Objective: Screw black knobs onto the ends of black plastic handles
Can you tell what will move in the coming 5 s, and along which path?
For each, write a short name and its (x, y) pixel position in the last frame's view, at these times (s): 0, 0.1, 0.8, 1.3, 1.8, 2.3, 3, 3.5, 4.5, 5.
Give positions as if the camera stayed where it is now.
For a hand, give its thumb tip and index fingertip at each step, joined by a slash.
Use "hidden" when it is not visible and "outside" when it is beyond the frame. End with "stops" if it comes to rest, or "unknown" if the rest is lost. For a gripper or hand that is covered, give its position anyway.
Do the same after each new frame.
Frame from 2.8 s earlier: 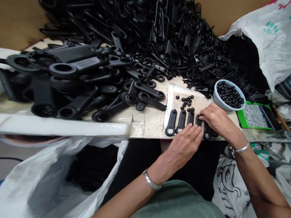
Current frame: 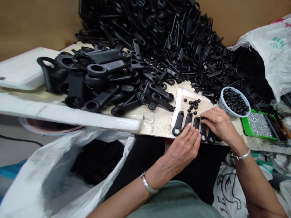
round black knob: hidden hidden hidden hidden hidden hidden hidden (202, 113) (193, 115) (193, 114)
left hand: (195, 142)/(200, 134) (195, 142)/(201, 134) (195, 141)/(200, 134) (196, 142)/(201, 134) (196, 142)/(200, 134) (196, 143)/(201, 135) (189, 137)/(192, 130) stops
right hand: (202, 119)/(200, 118) (200, 119)/(199, 119) (200, 120)/(197, 116) (199, 117)/(198, 114) (198, 118)/(201, 122) (195, 111)/(197, 113) (201, 107)/(201, 106) (200, 117)/(200, 110) (194, 115)/(195, 118) (194, 118)/(192, 115)

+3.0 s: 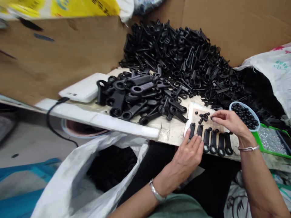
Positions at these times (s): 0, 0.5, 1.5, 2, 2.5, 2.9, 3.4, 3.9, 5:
round black knob: hidden (212, 126) (202, 127) (202, 127) (201, 127) (204, 127) stops
round black knob: hidden hidden hidden hidden hidden hidden (206, 118) (199, 123) (194, 124)
left hand: (200, 149)/(203, 142) (200, 149)/(203, 143) (200, 149)/(203, 143) (199, 150)/(203, 142) (199, 150)/(203, 142) (198, 151)/(203, 143) (189, 146)/(195, 139) stops
right hand: (211, 121)/(211, 120) (210, 129)/(210, 123) (204, 128)/(205, 131) (203, 130)/(202, 127) (202, 128)/(201, 131) (218, 118)/(214, 119) (207, 118)/(205, 117) (201, 123)/(197, 122) (194, 126)/(196, 128)

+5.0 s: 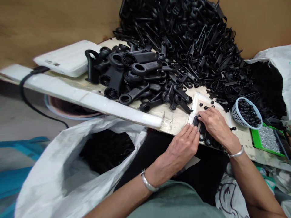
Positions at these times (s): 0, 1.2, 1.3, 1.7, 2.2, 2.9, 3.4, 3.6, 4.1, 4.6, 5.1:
handful of small silver screws: hidden hidden hidden (266, 138) (226, 164) (215, 164) (213, 160) (211, 158) (212, 159) (211, 159) (209, 158)
left hand: (195, 139)/(199, 132) (192, 145)/(213, 139) (197, 150)/(220, 146) (225, 179)/(226, 180) (219, 150)/(231, 156) (219, 156)/(225, 154) (216, 148)/(224, 151) (212, 143)/(223, 148) (213, 146)/(222, 149) (215, 147)/(222, 148) (209, 143)/(220, 147)
right hand: (199, 118)/(200, 120) (256, 138)/(255, 134) (257, 138)/(255, 135) (265, 138)/(263, 137) (232, 167)/(227, 164) (248, 135)/(240, 131) (239, 131)/(232, 128) (240, 134)/(232, 125) (228, 132)/(225, 126) (227, 130)/(223, 131) (227, 129)/(223, 124)

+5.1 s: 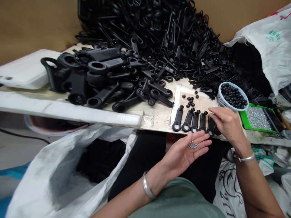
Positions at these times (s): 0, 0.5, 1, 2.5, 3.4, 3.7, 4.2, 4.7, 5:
left hand: (192, 131)/(204, 133) (190, 133)/(200, 133) (188, 131)/(199, 133) (184, 125)/(201, 126) (193, 133)/(204, 135) (191, 132)/(203, 133) (189, 130)/(203, 133) (184, 128)/(203, 131) (187, 129)/(207, 135)
right hand: (210, 115)/(206, 111) (193, 111)/(193, 115) (193, 112)/(191, 110) (199, 142)/(195, 143) (220, 114)/(215, 112) (219, 114)/(213, 111) (220, 119)/(212, 113) (199, 145)/(191, 142) (199, 147)/(191, 143)

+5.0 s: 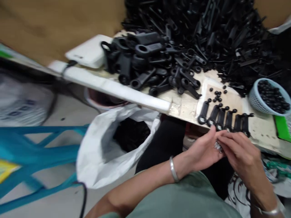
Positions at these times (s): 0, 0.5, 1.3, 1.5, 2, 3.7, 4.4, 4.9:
handful of small silver screws: (218, 147) (216, 146) (212, 138) (210, 137) (210, 137) (205, 134) (203, 138) (205, 135)
small silver screw: hidden (243, 117) (235, 109) hidden hidden hidden hidden hidden
left hand: (213, 124)/(235, 133) (213, 125)/(231, 132) (205, 118)/(225, 123) (201, 114)/(221, 119) (201, 115)/(220, 119) (198, 108)/(217, 111) (198, 115)/(211, 117) (201, 116)/(222, 121)
right hand: (223, 144)/(217, 138) (248, 119)/(244, 120) (241, 113)/(233, 110) (233, 132)/(229, 129) (218, 139)/(214, 138) (235, 119)/(220, 119) unknown

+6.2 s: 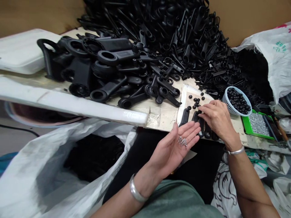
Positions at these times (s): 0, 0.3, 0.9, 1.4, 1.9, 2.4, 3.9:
small silver screw: hidden hidden hidden hidden (183, 143) (208, 120) (198, 112)
left hand: (176, 122)/(194, 123) (176, 122)/(194, 122) (175, 122)/(192, 120) (169, 119)/(188, 118) (171, 121)/(189, 118) (174, 121)/(189, 117) (177, 124)/(190, 121)
right hand: (199, 114)/(198, 111) (199, 112)/(196, 112) (212, 116)/(208, 110) (188, 145)/(186, 145) (186, 145)/(184, 147) (210, 123)/(208, 124) (199, 112)/(197, 113)

